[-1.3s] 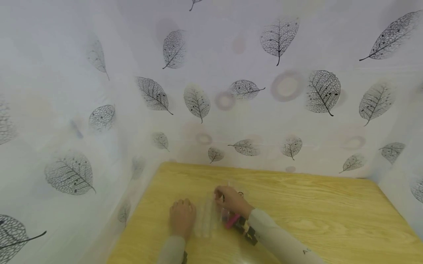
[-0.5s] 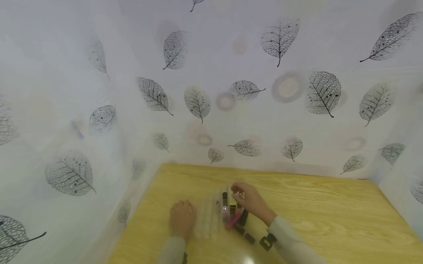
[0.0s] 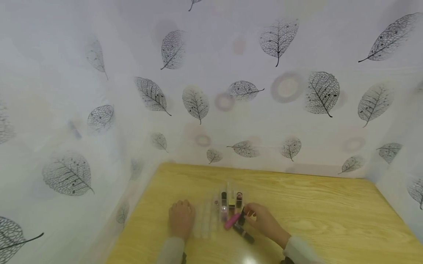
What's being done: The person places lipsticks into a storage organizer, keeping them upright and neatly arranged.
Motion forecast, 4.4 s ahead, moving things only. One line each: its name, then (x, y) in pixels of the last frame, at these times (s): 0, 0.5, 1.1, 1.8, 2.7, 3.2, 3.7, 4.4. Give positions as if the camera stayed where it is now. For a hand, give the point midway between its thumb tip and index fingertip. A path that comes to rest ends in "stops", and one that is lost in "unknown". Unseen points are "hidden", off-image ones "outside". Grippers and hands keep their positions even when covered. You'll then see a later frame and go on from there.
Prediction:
black lipstick with thin metal band: (244, 233) (241, 232) (241, 233) (247, 216) (256, 217) (256, 217) (257, 219) (253, 222)
left hand: (190, 207) (189, 208) (189, 209) (189, 208) (201, 200) (258, 228) (247, 221) (250, 213)
right hand: (245, 216) (240, 235) (240, 237) (244, 219) (254, 217) (254, 217) (258, 220) (253, 223)

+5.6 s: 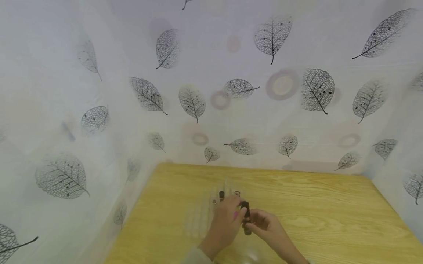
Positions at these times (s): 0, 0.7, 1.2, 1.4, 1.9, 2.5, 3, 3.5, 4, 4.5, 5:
black lipstick with thin metal band: (246, 219) (248, 218) (245, 212) (245, 201) (225, 190) (221, 194) stops
left hand: (247, 208) (201, 198) (189, 202) (189, 201) (189, 205) stops
right hand: (245, 220) (246, 221) (244, 215) (243, 204) (224, 192) (220, 196) (220, 199) (221, 198) (235, 206) (239, 216) (242, 216)

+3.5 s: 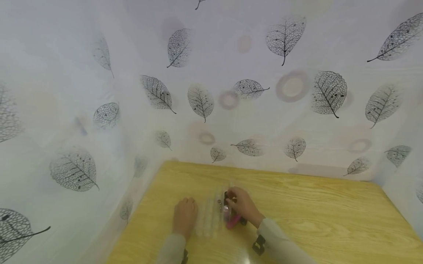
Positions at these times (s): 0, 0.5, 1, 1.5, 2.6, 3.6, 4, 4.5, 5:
dark lipstick with silver-ringed end: (244, 221) (244, 221) (244, 221) (246, 217) (250, 212) (252, 218) (258, 218) (251, 223) (250, 218)
left hand: (195, 204) (195, 205) (194, 205) (194, 206) (194, 206) (256, 228) (248, 225) (250, 214) (251, 214)
right hand: (227, 198) (240, 207) (244, 217) (247, 217) (246, 214) (249, 219) (256, 219) (251, 223) (246, 225)

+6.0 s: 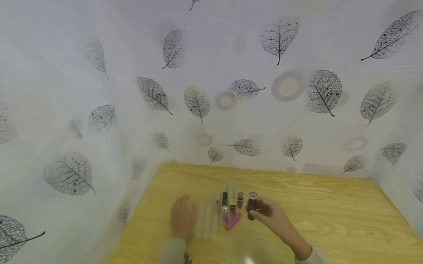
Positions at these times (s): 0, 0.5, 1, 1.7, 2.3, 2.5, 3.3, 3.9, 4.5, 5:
dark lipstick with silver-ringed end: (252, 206) (238, 187) (232, 188) (233, 192) (232, 195) stops
bright pink lipstick: (233, 221) (233, 221) (233, 221) (233, 221) (233, 221) (233, 221) (233, 225) (233, 227) (238, 219) (242, 208)
right hand: (249, 208) (237, 187) (232, 189) (232, 194) stops

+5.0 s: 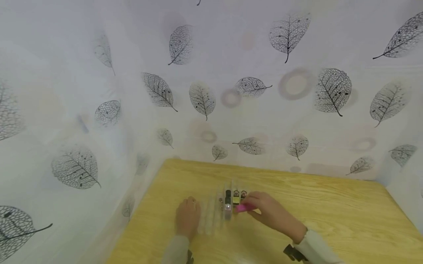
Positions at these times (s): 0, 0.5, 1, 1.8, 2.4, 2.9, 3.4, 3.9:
bright pink lipstick: (247, 208) (248, 212) (250, 213) (250, 213) (249, 214) (251, 211) (232, 202) (221, 200)
left hand: (197, 203) (201, 197) (247, 213) (248, 220) (255, 225) (207, 200) (195, 201) (194, 202)
right hand: (244, 210) (247, 214) (250, 216) (254, 211) (248, 211) (249, 207) (231, 199) (220, 199)

